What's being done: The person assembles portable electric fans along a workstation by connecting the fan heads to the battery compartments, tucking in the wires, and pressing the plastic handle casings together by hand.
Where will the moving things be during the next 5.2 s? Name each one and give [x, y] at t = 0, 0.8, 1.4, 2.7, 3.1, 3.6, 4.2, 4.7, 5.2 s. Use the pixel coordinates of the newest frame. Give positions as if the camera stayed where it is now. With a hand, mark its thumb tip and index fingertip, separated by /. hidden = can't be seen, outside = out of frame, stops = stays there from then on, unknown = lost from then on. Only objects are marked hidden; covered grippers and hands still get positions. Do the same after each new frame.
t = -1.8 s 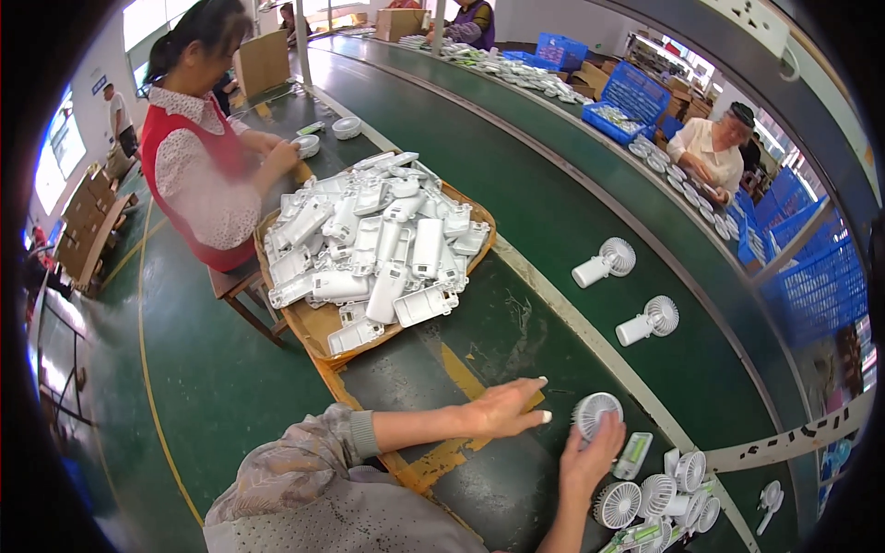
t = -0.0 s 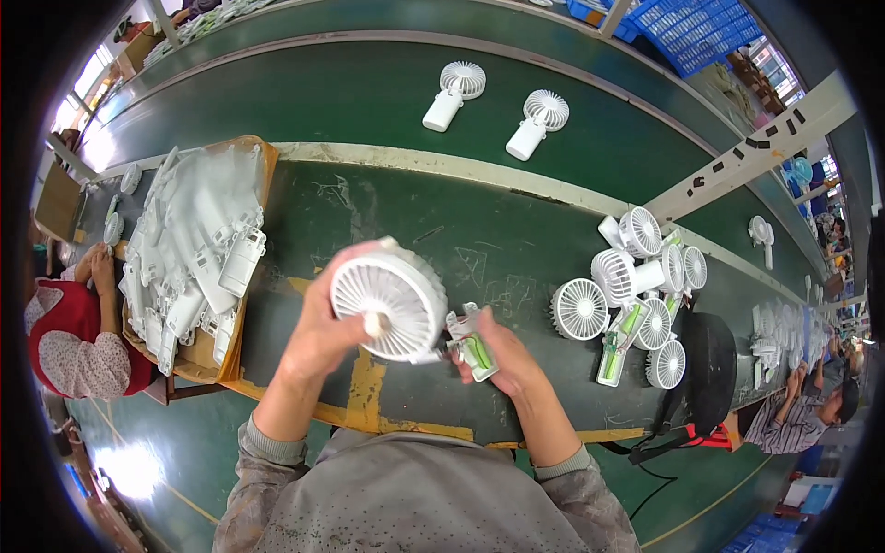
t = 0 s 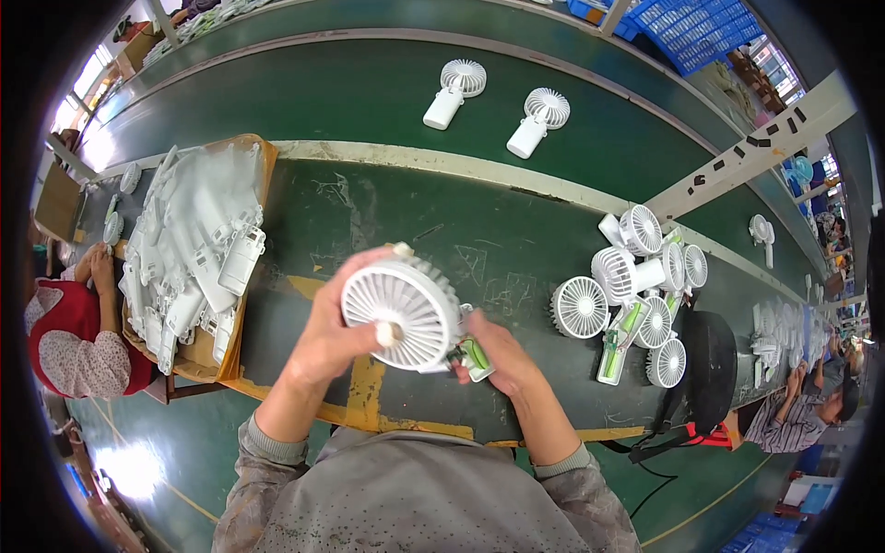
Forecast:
white round fan head: [398, 312] [424, 296] [442, 279] [443, 277] stops
white handle with green battery: [473, 351] [456, 369] [458, 360] [456, 354] stops
left hand: [397, 330]/[395, 250] [428, 303]/[419, 261] [449, 340]/[454, 316] [429, 336]/[428, 329] [427, 336]/[428, 329] [430, 351]/[448, 326] [434, 349]/[450, 328] [432, 333]/[439, 318] [435, 330]/[438, 317]
right hand: [464, 321]/[446, 333] [444, 350]/[434, 353] [453, 333]/[442, 331] [465, 323]/[441, 326] [463, 324]/[440, 327] [457, 335]/[440, 325] [450, 344]/[441, 321] [449, 342]/[440, 323] [453, 318]/[441, 321]

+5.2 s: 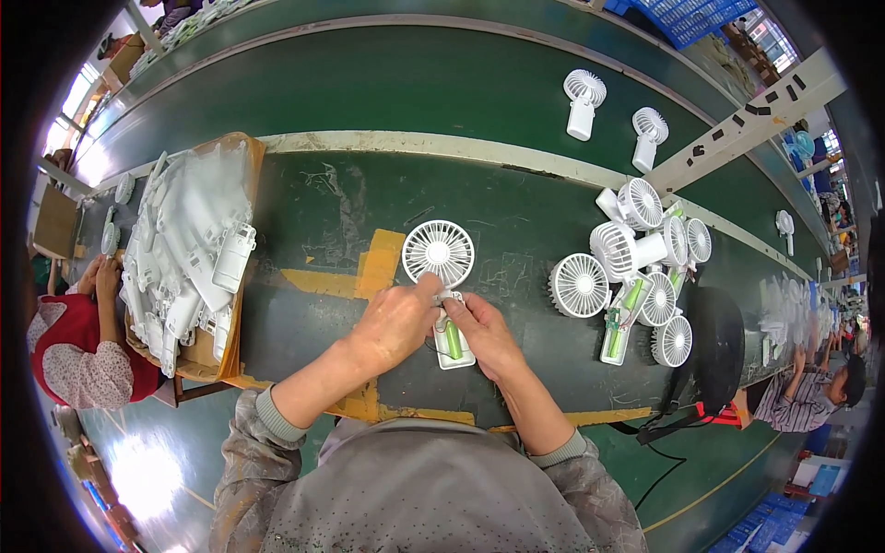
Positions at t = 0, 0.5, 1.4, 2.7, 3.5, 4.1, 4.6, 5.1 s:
white round fan head: [438, 254] [443, 255] [452, 259] [454, 255] [458, 254] [457, 253] [449, 254] [444, 258]
white plastic handle cover: [234, 256] [234, 256] [234, 256] [234, 256] [404, 323] [437, 328] stops
left hand: [430, 314]/[432, 301] [417, 331]/[424, 317] [334, 313]/[334, 286] [432, 352]/[444, 333] [405, 355]/[382, 321] [433, 361]/[413, 314] [434, 367]/[413, 321] [438, 371]/[419, 320]
right hand: [448, 301]/[437, 304] [450, 301]/[444, 304] [462, 301]/[451, 302] [453, 300]/[442, 301] [441, 322]/[437, 300] [444, 333]/[432, 296] [444, 346]/[427, 296] [435, 325]/[435, 298]

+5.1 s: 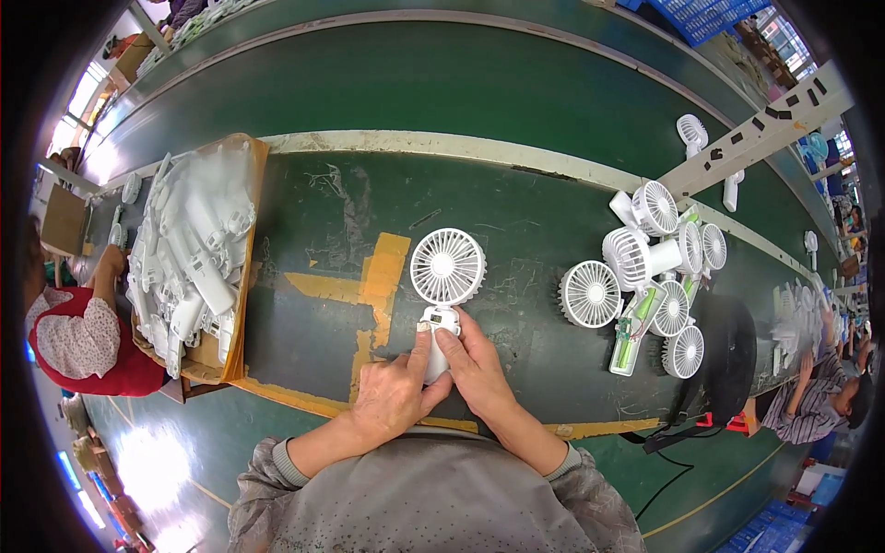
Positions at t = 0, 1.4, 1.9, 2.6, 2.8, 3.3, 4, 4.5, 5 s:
white round fan head: [448, 267] [451, 72] [477, 57] stops
white handle with green battery: [437, 346] [412, 120] [461, 93] stops
white round fan head: [590, 294] [584, 291] [515, 281] [419, 326] [393, 321] [372, 274] [419, 294] [426, 294] [439, 274]
white handle with green battery: [625, 351] [625, 351] [626, 314] [545, 329] [545, 329] [496, 332] [464, 386] [458, 384] [461, 369]
white round fan head: [628, 257] [628, 257] [589, 242] [560, 227] [561, 235] stops
white handle with green battery: [643, 306] [643, 306] [604, 293] [570, 292] [611, 302] [618, 308] stops
white plastic handle cover: [437, 341] [406, 123] [461, 93] stops
left hand: [442, 380]/[423, 328] [388, 143]/[380, 136] [486, 196]/[478, 157] [417, 348]/[414, 301] [396, 344]/[395, 297] [373, 296]/[364, 241] [419, 302]/[407, 237] [424, 298]/[409, 241] [456, 336]/[454, 324]
right hand: [439, 333]/[441, 305] [561, 313]/[602, 290] [490, 326]/[520, 287] [566, 309]/[577, 295] [611, 315]/[627, 292] [487, 325]/[500, 298] [448, 359]/[442, 341] [448, 348]/[442, 347] [456, 332]/[457, 331]

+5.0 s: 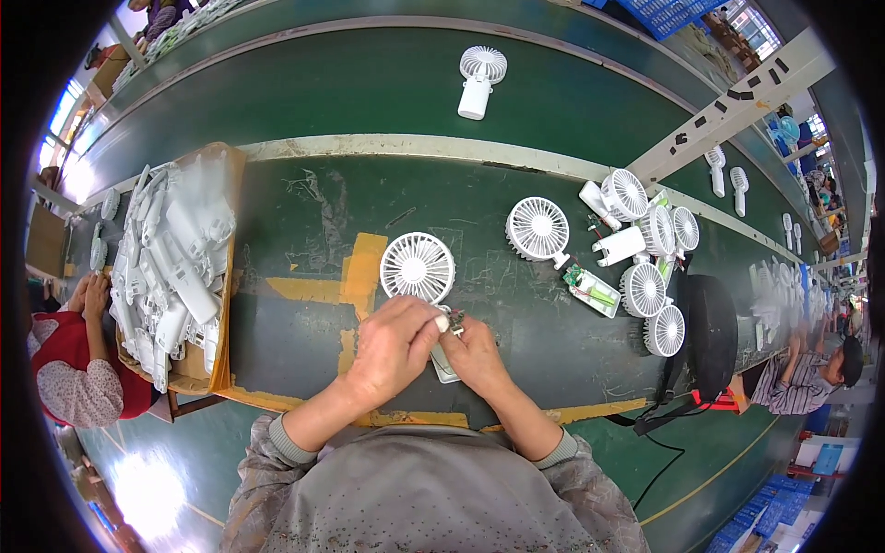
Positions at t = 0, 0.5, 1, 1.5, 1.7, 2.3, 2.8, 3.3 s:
white round fan head: [418, 270] [433, 258] [433, 258] [431, 258] [430, 258] stops
white handle with green battery: [447, 354] [454, 339] [455, 336] stops
left hand: [438, 328]/[436, 316] [423, 327]/[428, 316] [418, 325]/[418, 318] [418, 319]/[418, 315] [418, 319]/[417, 314] [420, 319]/[418, 315] [419, 332]/[436, 308] [421, 341]/[439, 313]
right hand: [438, 326]/[439, 326] [446, 305]/[433, 307] [462, 296]/[434, 308] [459, 296]/[433, 308] [459, 293]/[432, 308] [455, 304]/[434, 308] [452, 313]/[433, 308] [441, 330]/[430, 309]

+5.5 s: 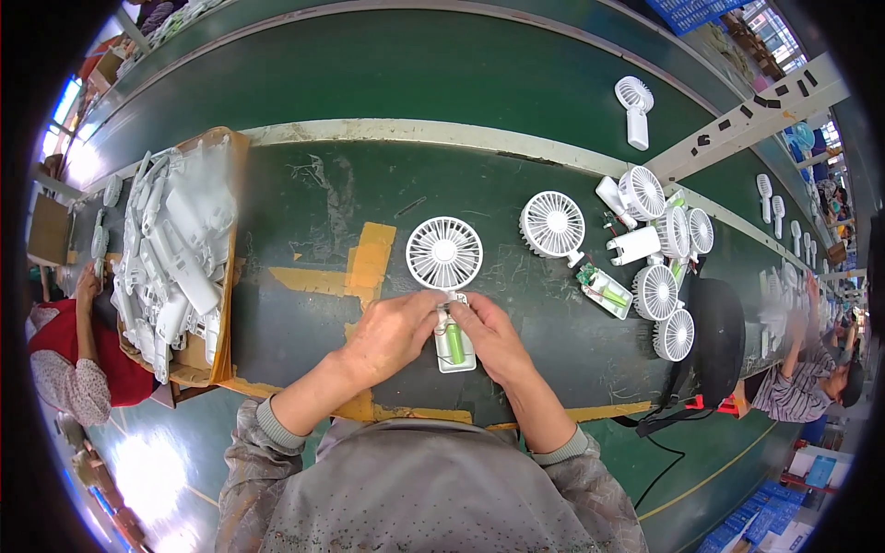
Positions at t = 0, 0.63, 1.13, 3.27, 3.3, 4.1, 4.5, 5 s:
white round fan head: [444, 254] [457, 251] [456, 248] [441, 248] [440, 248] [440, 252] [475, 244] [485, 254]
white handle with green battery: [454, 337] [455, 335] [450, 328] [433, 331] [433, 330] [429, 332] [443, 326] [447, 332]
left hand: [428, 322]/[440, 302] [438, 332]/[441, 323] [209, 234]/[213, 186] [438, 356]/[409, 307] [438, 356]/[409, 308] [440, 363]/[412, 311] [444, 349]/[432, 345] [450, 354]/[434, 344]
right hand: [454, 307]/[441, 300] [460, 299]/[451, 297] [458, 295]/[447, 296] [448, 331]/[431, 289] [447, 332]/[430, 289] [430, 321]/[429, 294] [458, 312]/[445, 287] [461, 316]/[450, 290]

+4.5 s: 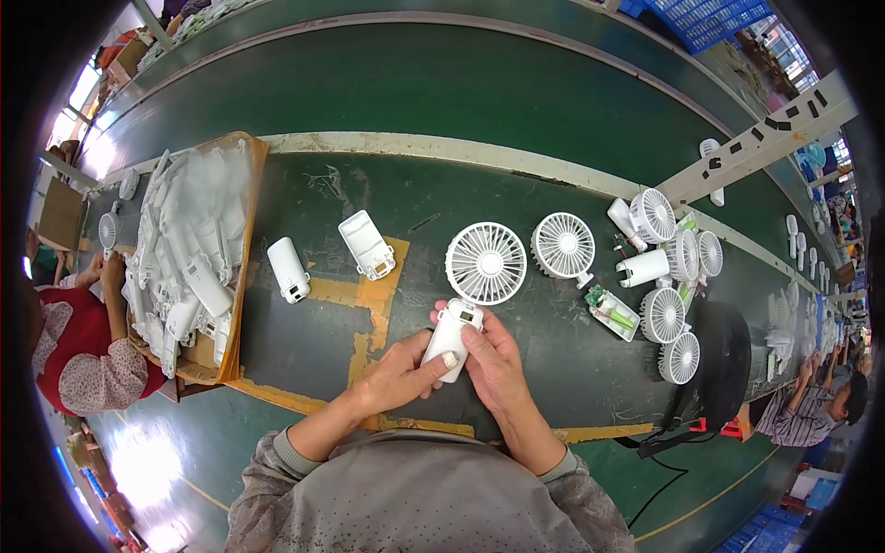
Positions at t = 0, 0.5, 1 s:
white round fan head: [487, 263] [495, 273] [455, 110]
white handle with green battery: [451, 341] [454, 348] [404, 159]
white plastic handle cover: [451, 340] [454, 346] [404, 159]
left hand: [451, 364]/[439, 360] [456, 370]/[441, 358] [405, 176]/[393, 160]
right hand: [467, 329]/[455, 303] [469, 333]/[460, 306] [582, 290]/[607, 270]

